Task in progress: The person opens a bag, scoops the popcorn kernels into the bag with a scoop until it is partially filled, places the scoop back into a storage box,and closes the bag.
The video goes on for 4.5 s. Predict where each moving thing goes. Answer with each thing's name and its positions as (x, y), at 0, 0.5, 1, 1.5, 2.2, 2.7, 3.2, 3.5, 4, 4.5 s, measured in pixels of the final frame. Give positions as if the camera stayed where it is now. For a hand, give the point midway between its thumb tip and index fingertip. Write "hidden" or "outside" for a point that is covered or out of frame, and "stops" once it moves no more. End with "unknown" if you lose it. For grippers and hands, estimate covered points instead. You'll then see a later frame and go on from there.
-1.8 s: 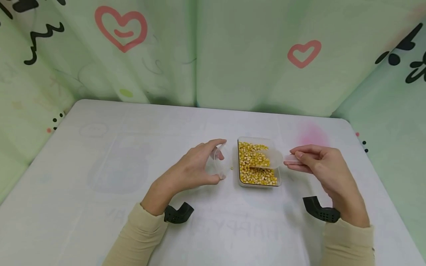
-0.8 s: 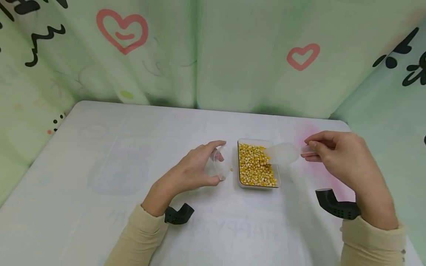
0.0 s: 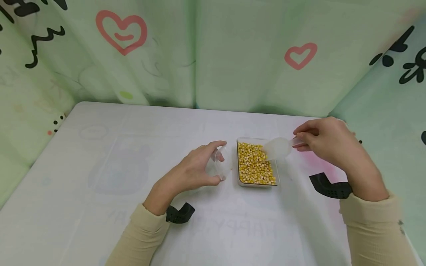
translucent plastic scoop: (280, 148) (274, 149) (271, 151) (269, 155) (270, 156) (271, 157) (273, 157) (273, 157) (273, 157) (269, 152)
right hand: (298, 136) (292, 138) (289, 140) (289, 147) (296, 148) (300, 151) (302, 155) (303, 156) (304, 157) (303, 151)

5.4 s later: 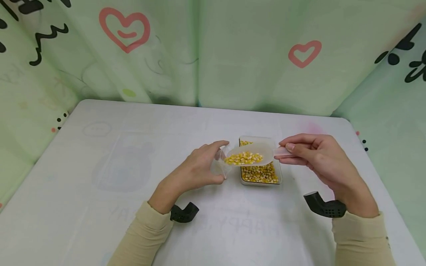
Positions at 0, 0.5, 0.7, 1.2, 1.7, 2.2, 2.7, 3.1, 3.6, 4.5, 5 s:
translucent plastic scoop: (256, 154) (256, 154) (254, 154) (255, 155) (263, 155) (275, 155) (283, 159) (287, 160) (289, 160) (281, 162) (278, 162)
right hand: (288, 145) (287, 143) (287, 143) (285, 144) (297, 145) (309, 150) (315, 150) (316, 150) (313, 149) (301, 152) (297, 153)

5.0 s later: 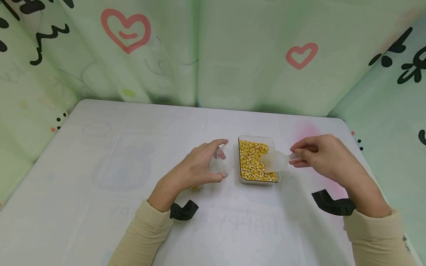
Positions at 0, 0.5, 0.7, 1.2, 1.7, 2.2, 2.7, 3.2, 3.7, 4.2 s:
translucent plastic scoop: (276, 161) (273, 163) (272, 163) (270, 164) (270, 164) (270, 164) (271, 163) (269, 162) stops
right hand: (295, 152) (294, 155) (293, 156) (293, 158) (294, 157) (295, 157) (295, 158) (296, 157) (293, 158) (292, 161)

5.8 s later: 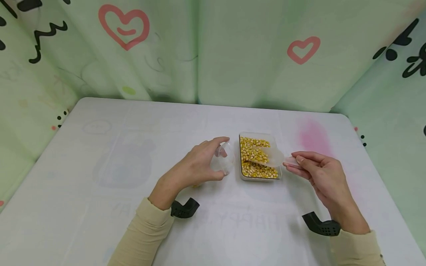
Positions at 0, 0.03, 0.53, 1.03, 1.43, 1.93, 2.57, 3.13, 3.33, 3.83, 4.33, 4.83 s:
translucent plastic scoop: (269, 157) (270, 156) (270, 156) (271, 155) (272, 153) (273, 153) (274, 151) (270, 149) (267, 150) (258, 152) stops
right hand: (296, 156) (296, 156) (297, 156) (299, 156) (301, 156) (303, 156) (306, 154) (304, 149) (302, 147) (293, 146) stops

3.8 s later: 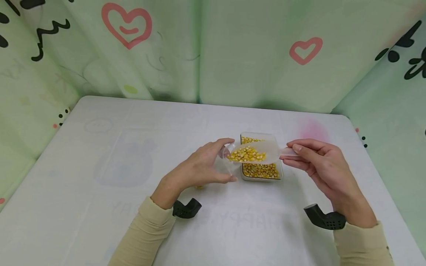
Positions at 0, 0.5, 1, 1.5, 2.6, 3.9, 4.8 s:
translucent plastic scoop: (260, 152) (258, 154) (259, 154) (258, 152) (279, 145) (286, 151) (273, 154)
right hand: (295, 146) (293, 146) (293, 144) (294, 144) (315, 141) (315, 143) (297, 147)

